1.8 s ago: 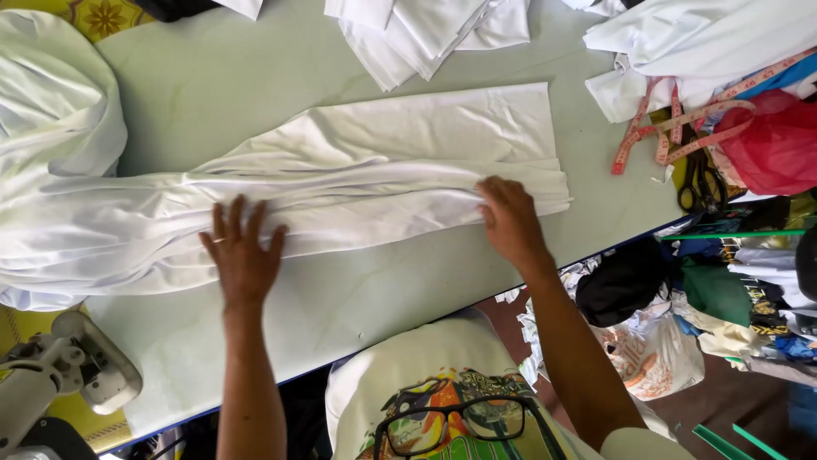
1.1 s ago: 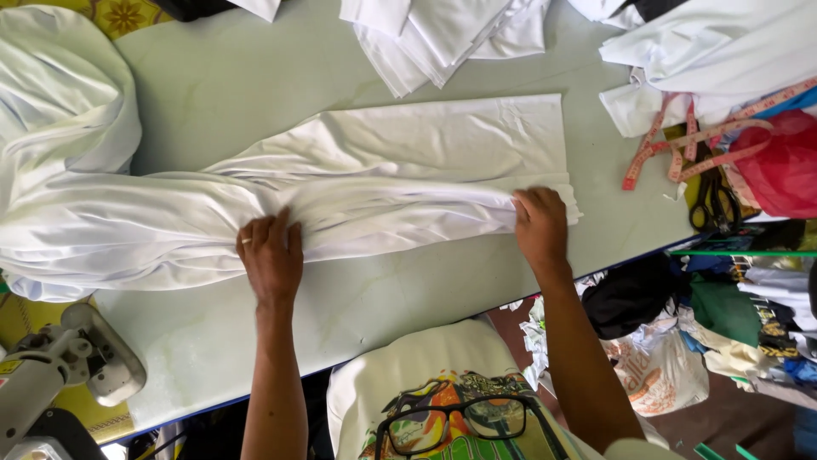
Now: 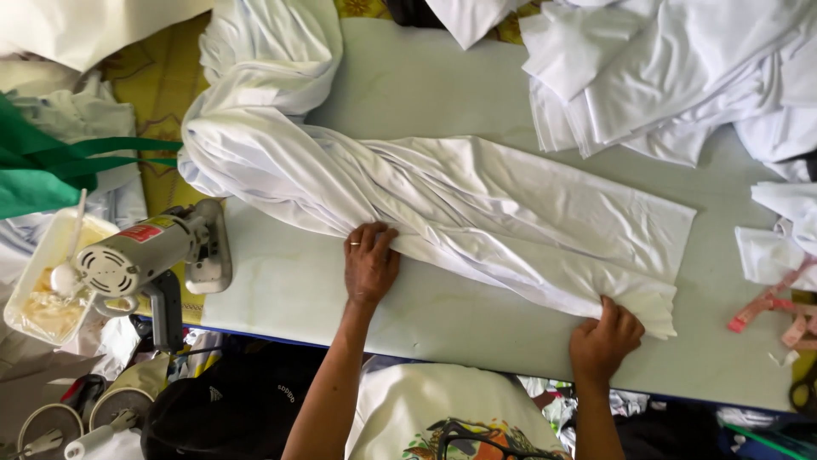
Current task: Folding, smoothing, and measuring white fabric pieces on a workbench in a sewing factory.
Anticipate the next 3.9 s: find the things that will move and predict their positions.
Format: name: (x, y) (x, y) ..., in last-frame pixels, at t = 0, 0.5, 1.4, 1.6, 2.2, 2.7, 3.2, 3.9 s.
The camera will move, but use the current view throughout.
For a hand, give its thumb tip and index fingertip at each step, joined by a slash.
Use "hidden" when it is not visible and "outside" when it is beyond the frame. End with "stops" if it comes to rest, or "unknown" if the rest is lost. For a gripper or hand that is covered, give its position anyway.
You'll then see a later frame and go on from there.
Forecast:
left hand: (392, 248)/(393, 231) (386, 252)/(385, 245) stops

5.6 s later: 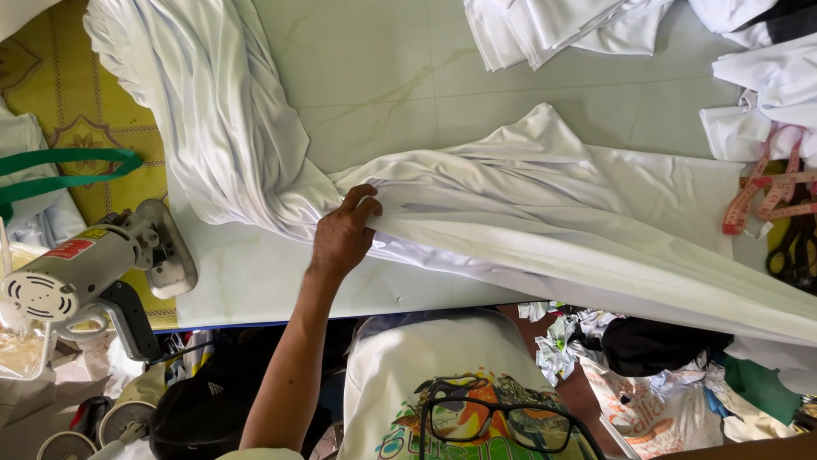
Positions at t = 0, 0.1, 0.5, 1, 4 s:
long white fabric: (428, 211) (423, 217) (411, 226) (431, 205) (392, 82)
left hand: (361, 225)/(373, 217) (359, 235)/(370, 226) (325, 265)/(330, 235) (210, 217)/(228, 207) (116, 160)/(108, 101)

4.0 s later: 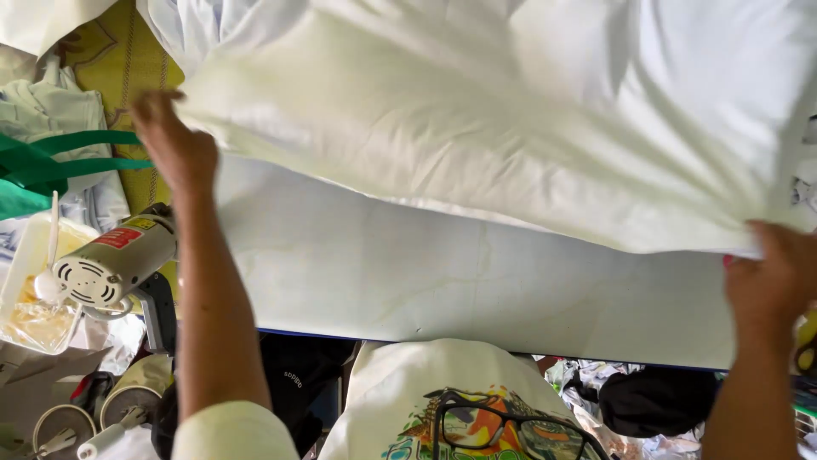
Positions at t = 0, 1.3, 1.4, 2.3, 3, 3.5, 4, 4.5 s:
long white fabric: (460, 121) (491, 115) (481, 122) (500, 134) (479, 144) (540, 133) (517, 144) (511, 145)
left hand: (178, 152)/(183, 96) (267, 212)/(272, 190) (260, 238)/(261, 227) (268, 230)/(271, 207) (252, 197)/(227, 182) (273, 56)/(249, 40) (313, 155)/(301, 140) (295, 172)/(294, 179)
right hand: (760, 258)/(753, 221) (652, 330)/(645, 303) (639, 340)/(635, 312) (691, 310)/(708, 308) (694, 318)/(705, 317) (789, 386)/(791, 382) (771, 401)/(765, 386) (780, 383)/(785, 385)

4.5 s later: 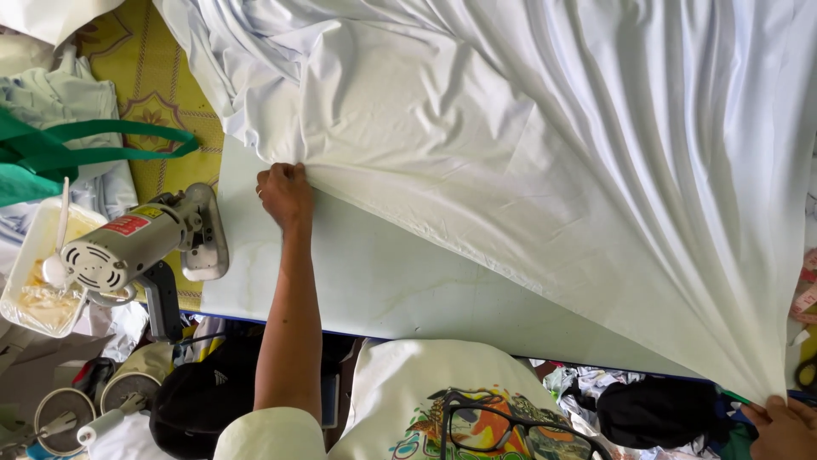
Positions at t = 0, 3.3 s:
long white fabric: (511, 147) (454, 158)
left hand: (295, 167)/(294, 173) (293, 84)/(283, 75)
right hand: (774, 396)/(779, 397) (804, 372)/(802, 381)

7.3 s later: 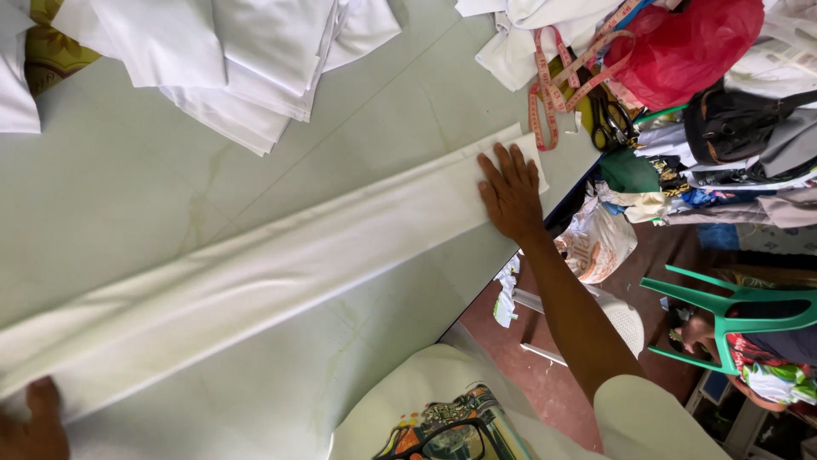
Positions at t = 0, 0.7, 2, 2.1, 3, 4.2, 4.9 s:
long white fabric: (255, 281) (285, 291) stops
pink measuring tape: (558, 87) (558, 87) (399, 243) (396, 257) (369, 260) (374, 252) (380, 249)
right hand: (482, 183)/(480, 156) (582, 85)/(587, 70) (547, 174)/(559, 168) (549, 172)/(556, 166) (541, 170)/(543, 161) (536, 130)/(534, 133) (562, 131)/(565, 137)

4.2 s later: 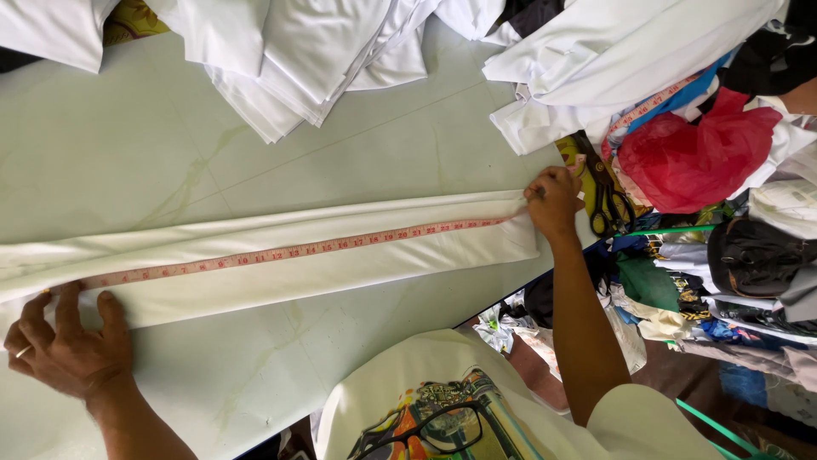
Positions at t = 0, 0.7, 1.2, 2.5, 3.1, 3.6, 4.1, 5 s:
long white fabric: (249, 262) (249, 262) (249, 262) (249, 262) (249, 262) (249, 262) (249, 262) (133, 274)
pink measuring tape: (325, 247) (327, 246) (327, 248) (328, 248) (324, 248) (326, 249) (333, 253) (360, 238)
left hand: (92, 296)/(76, 288) (92, 290)/(68, 285) (94, 293)/(63, 284) (91, 293)/(61, 285) (81, 295)/(60, 290) (83, 294)/(62, 290) (94, 296)/(58, 287) outside
right hand: (532, 193)/(530, 195) (554, 199)/(559, 207) (553, 198)/(556, 207) (553, 196)/(558, 206) (545, 233)/(540, 206) (543, 245)/(536, 234) (549, 236)/(553, 231) (520, 221)/(541, 232)

